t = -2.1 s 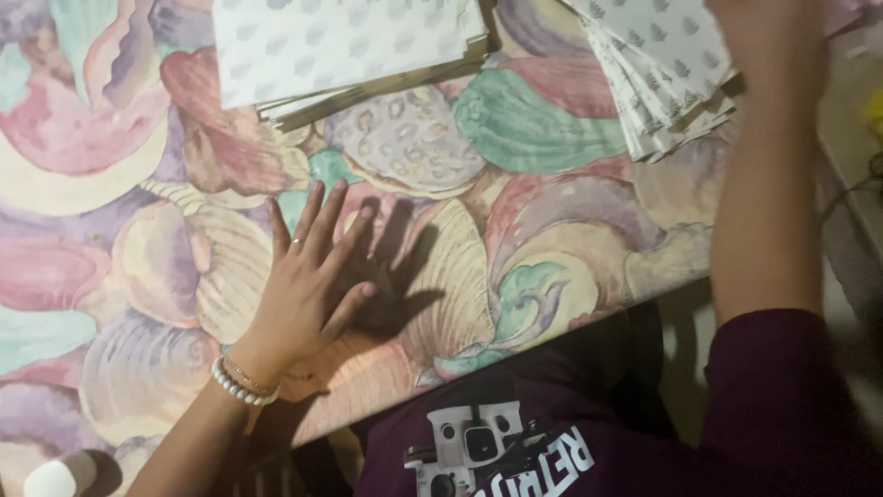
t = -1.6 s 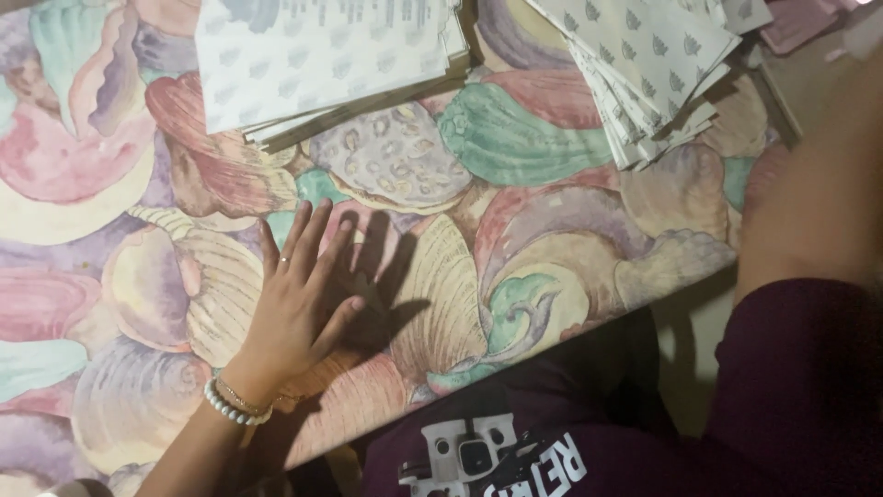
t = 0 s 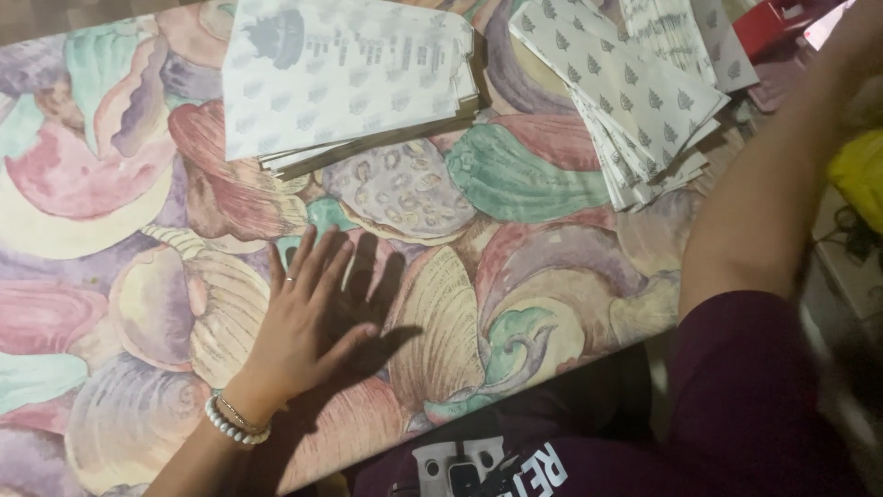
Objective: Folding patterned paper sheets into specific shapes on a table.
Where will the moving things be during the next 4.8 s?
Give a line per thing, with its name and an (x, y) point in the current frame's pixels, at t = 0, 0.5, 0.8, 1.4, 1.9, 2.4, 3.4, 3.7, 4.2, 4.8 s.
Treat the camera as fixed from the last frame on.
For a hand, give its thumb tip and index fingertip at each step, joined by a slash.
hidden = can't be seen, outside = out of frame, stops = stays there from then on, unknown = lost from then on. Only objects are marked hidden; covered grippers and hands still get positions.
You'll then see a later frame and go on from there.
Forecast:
patterned paper sheet with printed logo: (345, 72) (345, 72) (345, 72) (339, 64) (341, 72) (349, 76) (335, 88) (338, 87) (333, 125) (383, 258)
left hand: (376, 323)/(351, 241) (343, 145)/(282, 86) (347, 164)/(278, 90) (309, 156)/(284, 160) (316, 163)/(326, 142) (311, 142)/(308, 135) (323, 142)/(300, 99) (314, 138)/(312, 129) (194, 171)/(216, 178) (315, 265)/(307, 233)

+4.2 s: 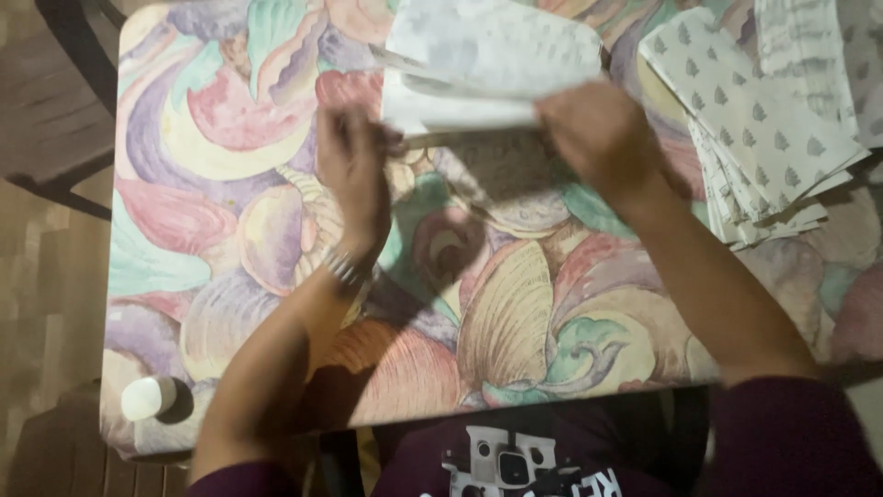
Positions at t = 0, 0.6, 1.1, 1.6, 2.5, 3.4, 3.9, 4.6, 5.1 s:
patterned paper sheet with printed logo: (469, 91) (486, 220) (478, 171) (507, 152) (507, 170) (507, 163) (509, 165) (510, 155) (513, 157)
left hand: (359, 102)/(372, 114) (427, 212)/(424, 183) (397, 194)/(403, 177) (415, 169)/(417, 167) (400, 180)/(409, 172) (401, 179)/(413, 173) (407, 179)/(416, 166) (407, 170)/(415, 173) (417, 165)/(421, 155)
right hand: (543, 110)/(535, 106) (536, 293)/(542, 241) (574, 201)/(631, 122) (582, 195)/(649, 123) (586, 198)/(640, 128) (579, 196)/(614, 138) (575, 194)/(594, 169) (582, 190)/(594, 171) (589, 188)/(606, 168)

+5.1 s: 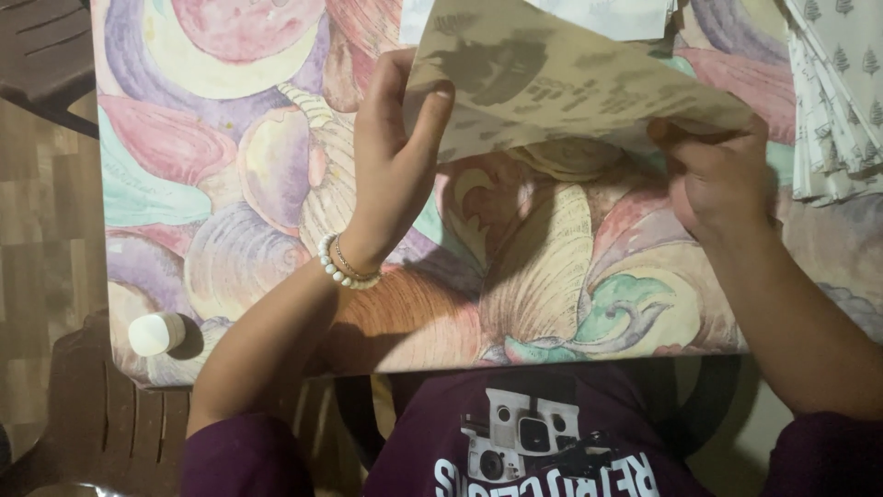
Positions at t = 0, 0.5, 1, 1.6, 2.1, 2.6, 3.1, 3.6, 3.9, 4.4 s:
patterned paper sheet with printed logo: (559, 83) (563, 83) (560, 86) (534, 93) (530, 176) (535, 237) (533, 237) (531, 235) (532, 232) (551, 157)
left hand: (442, 83)/(447, 71) (437, 93)/(447, 90) (431, 98)/(441, 90) (427, 103)/(436, 97) (450, 189)/(453, 192) (431, 158)/(437, 133) (458, 149)/(448, 155) (457, 148)/(441, 160) (450, 151)/(447, 125) (466, 149)/(476, 140)
right hand: (646, 126)/(672, 101) (630, 133)/(657, 92) (646, 120)/(689, 93) (589, 39)/(605, 21) (592, 67)/(593, 81) (508, 149)/(509, 148) (507, 152)/(512, 151) (505, 152)/(512, 152) (511, 148)/(516, 145) (601, 83)/(613, 94)

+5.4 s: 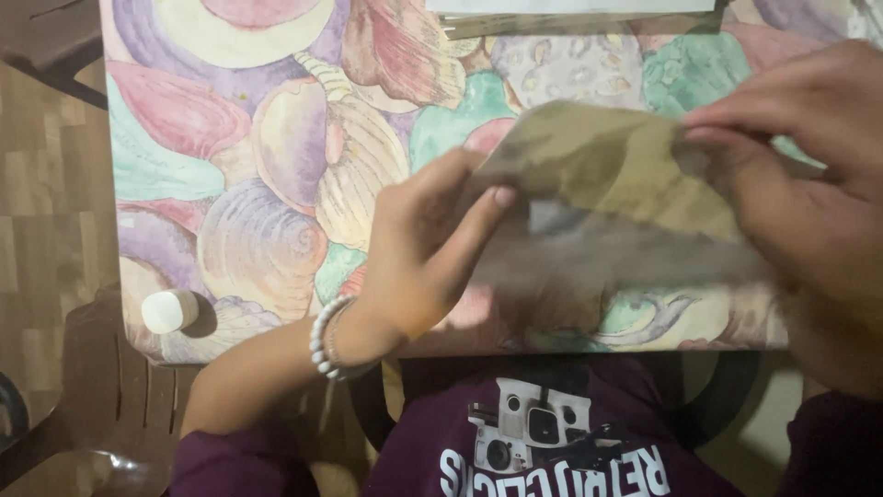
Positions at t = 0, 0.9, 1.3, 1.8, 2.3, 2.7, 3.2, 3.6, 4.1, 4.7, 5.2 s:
patterned paper sheet with printed logo: (614, 204) (578, 237) (577, 233) (573, 234) (590, 154) (605, 92) (605, 115) (607, 125) (563, 227) (563, 228) (555, 214)
left hand: (505, 191)/(518, 190) (516, 143)/(514, 144) (495, 145)/(504, 136) (489, 142)/(496, 127) (517, 128)/(523, 113) (491, 129)/(505, 97) (487, 131)/(501, 107) (495, 145)/(509, 138) (452, 240)/(438, 193) (479, 141)/(483, 136) (458, 133)/(471, 121)
right hand: (676, 118)/(687, 118) (557, 142)/(556, 143) (571, 142)/(566, 141) (574, 147)/(567, 146) (654, 79)/(653, 74) (681, 79)/(712, 33) (679, 79)/(698, 63) (686, 65)/(706, 69) (561, 135)/(557, 133) (537, 142)/(536, 136) (541, 123)/(539, 120)

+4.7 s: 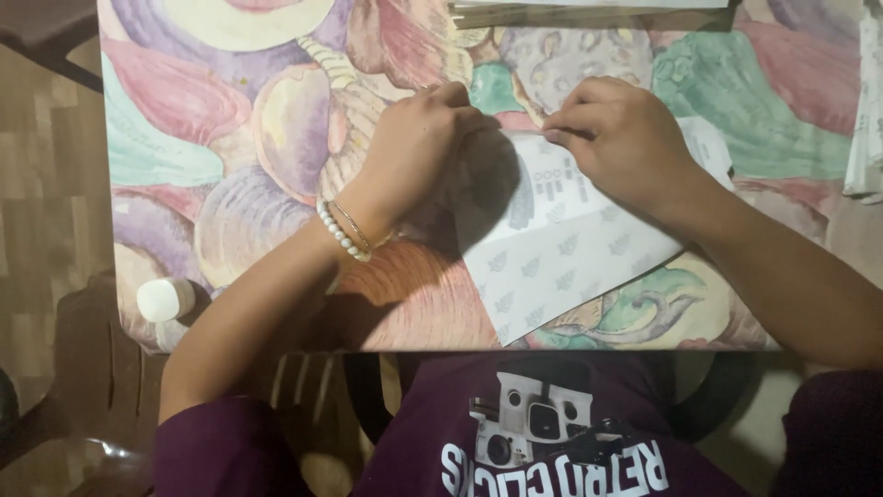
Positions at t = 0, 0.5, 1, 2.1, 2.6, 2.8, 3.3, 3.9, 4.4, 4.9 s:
patterned paper sheet with printed logo: (568, 224) (561, 210) (555, 214) (556, 217) (579, 207) (576, 206) (572, 210) (569, 208) (572, 211) (576, 213)
left hand: (487, 134)/(490, 128) (465, 125)/(479, 113) (467, 137)/(476, 133) (492, 139)/(521, 106) (502, 165)/(512, 116) (497, 165)/(501, 133) (491, 163)/(503, 142) (508, 162)/(520, 122) (512, 176)/(524, 138) (569, 165)/(571, 130)
right hand: (545, 135)/(544, 129) (549, 117)/(547, 113) (579, 135)/(529, 118) (572, 150)/(567, 152) (641, 121)/(618, 120) (678, 123)/(659, 125) (693, 138)/(632, 104) (681, 144)/(604, 122) (695, 147)/(601, 118) (695, 147)/(611, 122)

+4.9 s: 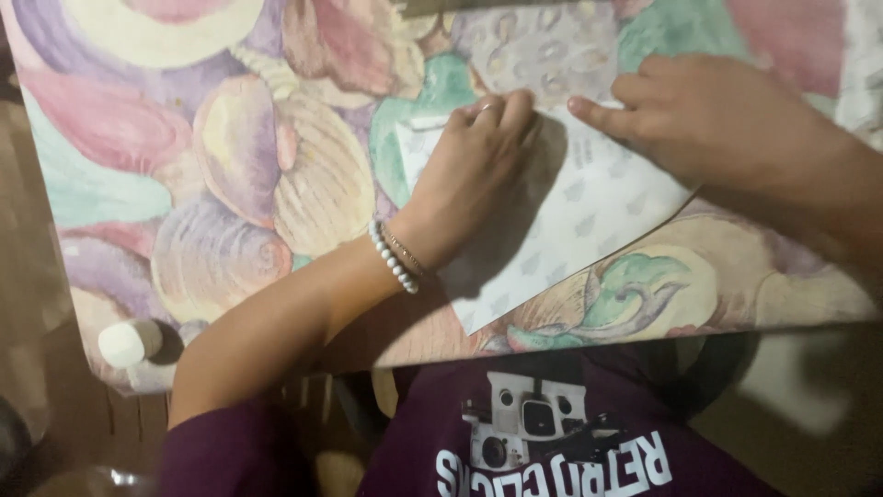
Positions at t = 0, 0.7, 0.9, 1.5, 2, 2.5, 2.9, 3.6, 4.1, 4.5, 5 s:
patterned paper sheet with printed logo: (549, 204) (561, 204) (560, 205) (559, 207) (559, 207) (556, 199) (552, 197) (568, 192) outside outside (675, 118)
left hand: (535, 155)/(534, 116) (546, 160)/(574, 97) (528, 158)/(566, 104) (538, 154)/(576, 101) (532, 163)/(585, 98) (556, 152)/(549, 97) (476, 166)/(461, 123) (564, 121)/(579, 105) (603, 39)/(566, 14) (554, 51)/(548, 6) (458, 107)/(456, 26)
right hand: (670, 120)/(579, 100) (697, 121)/(626, 101) (686, 119)/(625, 104) (688, 127)/(622, 102) (726, 95)/(747, 103) (687, 114)/(612, 102) (751, 107)/(674, 107) (817, 44)/(797, 17) (724, 49)/outside (670, 63)/outside (747, 74)/outside

